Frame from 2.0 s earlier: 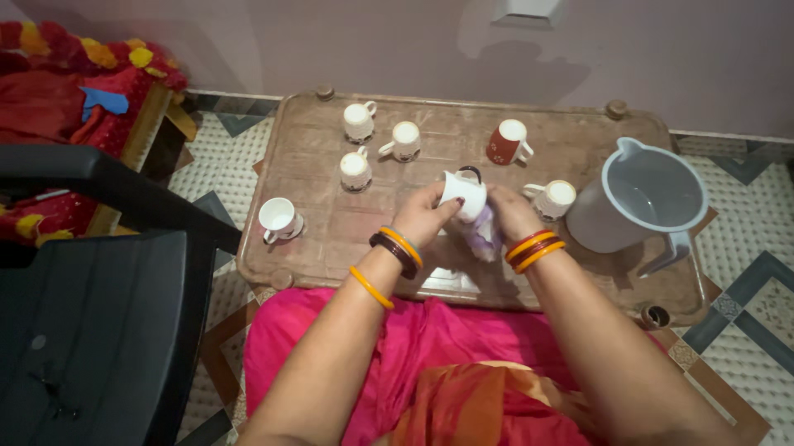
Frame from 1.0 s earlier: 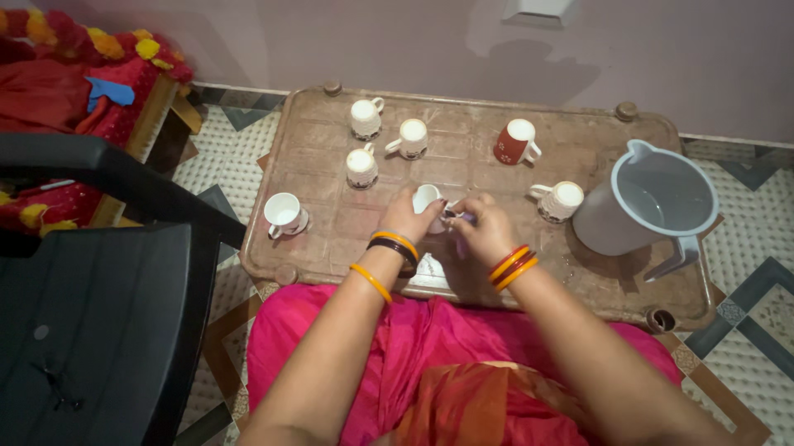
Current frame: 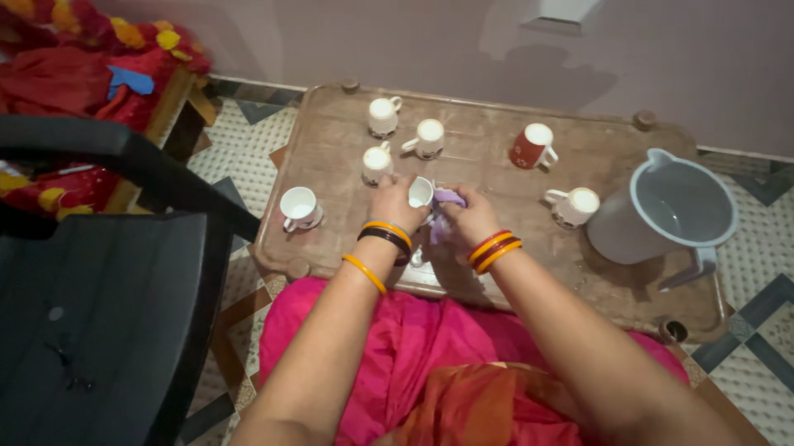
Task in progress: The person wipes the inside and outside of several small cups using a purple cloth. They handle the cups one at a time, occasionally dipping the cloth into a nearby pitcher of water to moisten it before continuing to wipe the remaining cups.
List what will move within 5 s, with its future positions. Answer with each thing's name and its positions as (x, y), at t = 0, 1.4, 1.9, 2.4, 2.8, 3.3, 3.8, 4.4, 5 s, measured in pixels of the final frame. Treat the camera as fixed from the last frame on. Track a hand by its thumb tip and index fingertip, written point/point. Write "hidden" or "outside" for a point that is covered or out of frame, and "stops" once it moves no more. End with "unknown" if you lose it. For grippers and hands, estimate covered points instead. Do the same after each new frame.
white cup with dark-striped handle: (419, 196) (339, 211) (337, 216) (332, 213) (329, 210) (328, 207) (329, 204) (323, 200) (334, 199)
white patterned cup: (300, 208) (300, 208) (304, 203) (304, 203) (302, 200) (301, 197) stops
purple and white cloth: (444, 209) hidden hidden hidden hidden hidden (339, 216) (343, 210) (397, 197)
left hand: (426, 208)/(414, 173) (346, 226)/(330, 197) (302, 217)/(301, 202) (298, 217)/(302, 213) (298, 214)/(300, 211) (298, 212)/(300, 208) (300, 207)/(298, 202) (300, 210)/(298, 200) (339, 183)/(332, 167)
right hand: (442, 205)/(439, 191) (355, 222)/(352, 219) (358, 220)/(351, 216) (354, 217)/(346, 213) (349, 213)/(343, 210) (350, 209)/(339, 202) (343, 218)/(339, 208) (346, 215)/(337, 190) (400, 202)/(397, 180)

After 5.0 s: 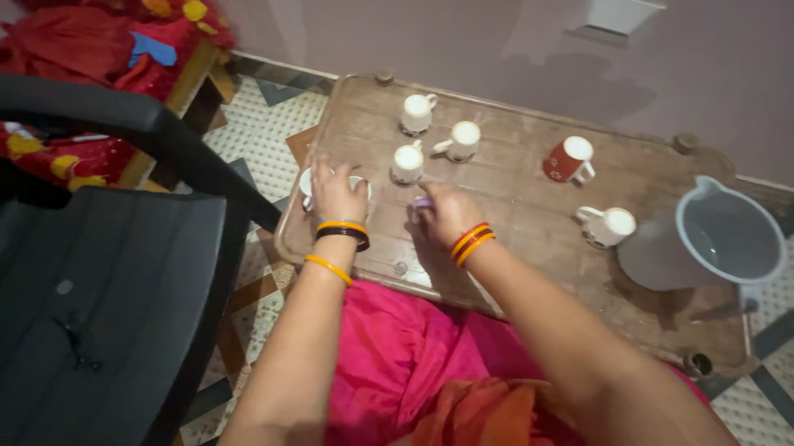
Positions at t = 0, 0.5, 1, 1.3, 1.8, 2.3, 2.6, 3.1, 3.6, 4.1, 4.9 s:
cream cup with black pattern: (407, 164) (416, 159) (414, 160) (412, 162) (427, 173) (443, 189) (464, 201) (484, 221) (482, 221) (498, 202) (497, 225)
purple and white cloth: (422, 203) (475, 209) (472, 200) (460, 182) (458, 184) (469, 188) (485, 192) (509, 209) (520, 228) (514, 248) (531, 249)
left hand: (362, 182)/(356, 165) (412, 174)/(405, 147) (421, 175)/(395, 141) (417, 178)/(396, 151) (431, 188)/(418, 164) (448, 198)/(433, 180) (469, 206)/(458, 194) (485, 237)/(476, 203) (484, 241)/(477, 216) (488, 211)/(480, 196) (485, 202)/(482, 197)
right hand: (425, 208)/(423, 185) (476, 211)/(478, 188) (472, 204)/(475, 180) (457, 185)/(462, 163) (453, 181)/(464, 168) (466, 186)/(475, 171) (482, 191)/(494, 178) (503, 206)/(516, 195) (521, 218)/(534, 211) (525, 214)/(517, 207) (516, 232)/(513, 228)

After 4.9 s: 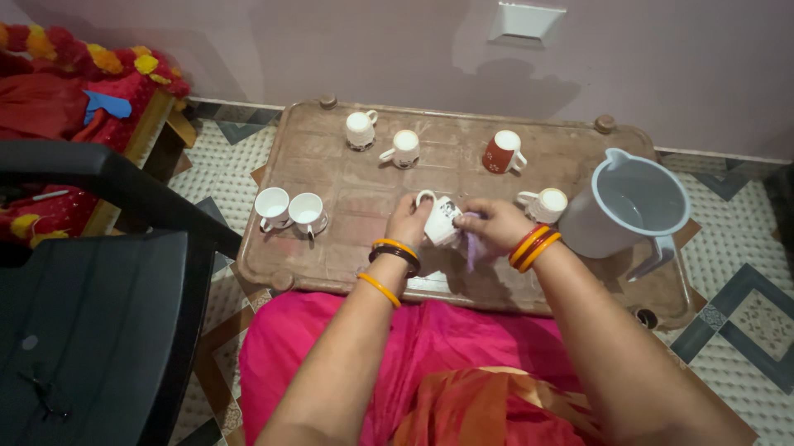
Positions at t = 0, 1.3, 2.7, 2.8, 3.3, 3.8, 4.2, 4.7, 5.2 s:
cream cup with black pattern: (442, 219) hidden (408, 214) (409, 213) (414, 221) stops
purple and white cloth: (473, 235) (436, 193) (466, 221) (465, 218) (479, 187) (579, 141) (620, 158) (619, 177) (619, 194)
left hand: (430, 200)/(428, 196) (439, 220)/(442, 201) (409, 227)/(403, 222) (410, 228)/(404, 223) (472, 200)/(465, 185) (563, 147)/(562, 135) (596, 151)/(603, 140) (597, 187)/(607, 177) (611, 192)/(630, 165)
right hand: (456, 222)/(455, 219) (439, 234)/(431, 193) (479, 197)/(471, 190) (478, 191)/(469, 185) (487, 169)/(479, 165) (597, 120)/(591, 116) (646, 139)/(641, 139) (600, 222)/(595, 214) (623, 204)/(625, 191)

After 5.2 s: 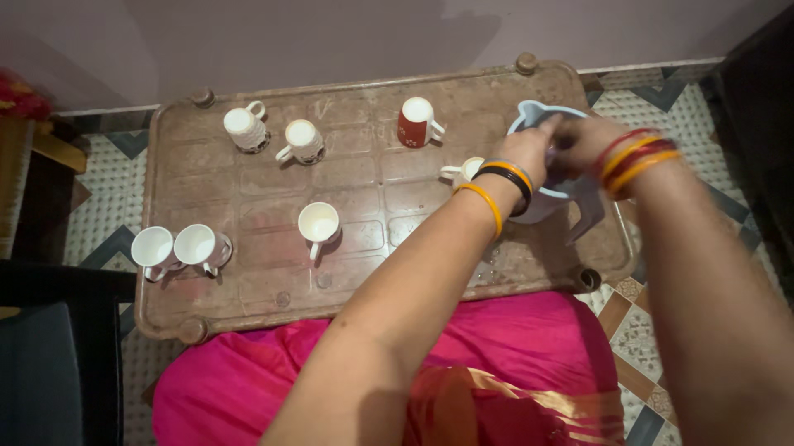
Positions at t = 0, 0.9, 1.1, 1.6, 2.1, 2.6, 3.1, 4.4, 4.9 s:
purple and white cloth: (550, 151) hidden hidden hidden hidden (574, 142) (576, 152) (569, 135) (578, 155)
left hand: (540, 152)/(556, 118) (549, 168)/(572, 110) (541, 169)/(572, 105) (538, 164)/(568, 98) (562, 131)/(564, 104) (554, 117)/(570, 126) (570, 109)/(575, 107) (582, 135)/(562, 129) (558, 116)/(576, 126)
right hand: (554, 162)/(556, 146) (558, 197)/(553, 193) (551, 180)/(552, 177) (564, 185)/(555, 177) (557, 173)/(555, 156) (599, 124)/(586, 113) (600, 136)/(584, 123) (562, 132)/(566, 143) (617, 117)/(604, 106)

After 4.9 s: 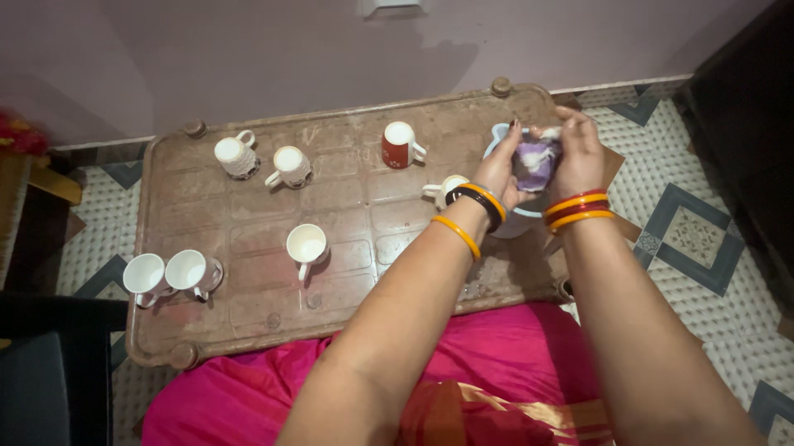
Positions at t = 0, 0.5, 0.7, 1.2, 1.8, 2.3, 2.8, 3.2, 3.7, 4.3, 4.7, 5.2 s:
purple and white cloth: (536, 161) (536, 163) (538, 155) (536, 151) (548, 144) (534, 148) (551, 137) (539, 158) (534, 157) (535, 145) (528, 143) (529, 135)
left hand: (513, 126)/(532, 133) (503, 118)/(536, 132) (503, 121)/(522, 125) (507, 127)/(530, 129) (522, 132)/(538, 129) (521, 129)/(538, 130) (524, 105)/(532, 98) (520, 126)/(534, 120) (516, 128)/(541, 131) (512, 130)/(533, 127) (524, 146)/(530, 139) (485, 113)/(493, 111)
right hand: (567, 124)/(554, 114) (537, 141)/(543, 117) (534, 154)/(539, 117) (520, 130)/(524, 135) (534, 120)/(532, 135) (564, 113)/(540, 122) (535, 130)/(537, 112) (539, 127)/(539, 131) (533, 122)/(526, 148) (529, 119)/(537, 134) (545, 107)/(527, 105) (594, 119)/(564, 124)

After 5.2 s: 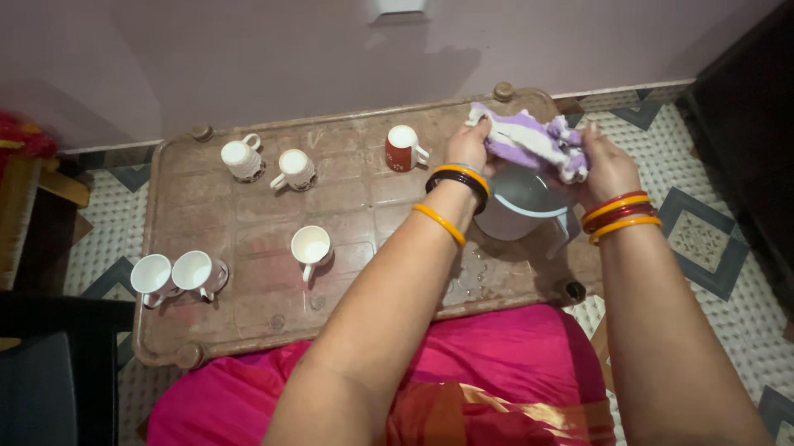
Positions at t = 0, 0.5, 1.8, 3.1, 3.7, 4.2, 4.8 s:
purple and white cloth: (530, 141) (525, 125) (551, 135) (529, 157) (524, 152) (524, 146) (494, 150)
left hand: (486, 119)/(494, 117) (487, 90)/(505, 87) (524, 130)/(537, 139) (486, 148)/(505, 153) (487, 148)/(505, 151) (509, 147)/(514, 144) (466, 129)/(460, 129)
right hand: (593, 126)/(564, 130) (577, 134)/(565, 132) (539, 126)/(543, 103) (537, 109)/(528, 138) (532, 103)/(530, 125) (551, 112)/(531, 103) (521, 129)/(516, 110)

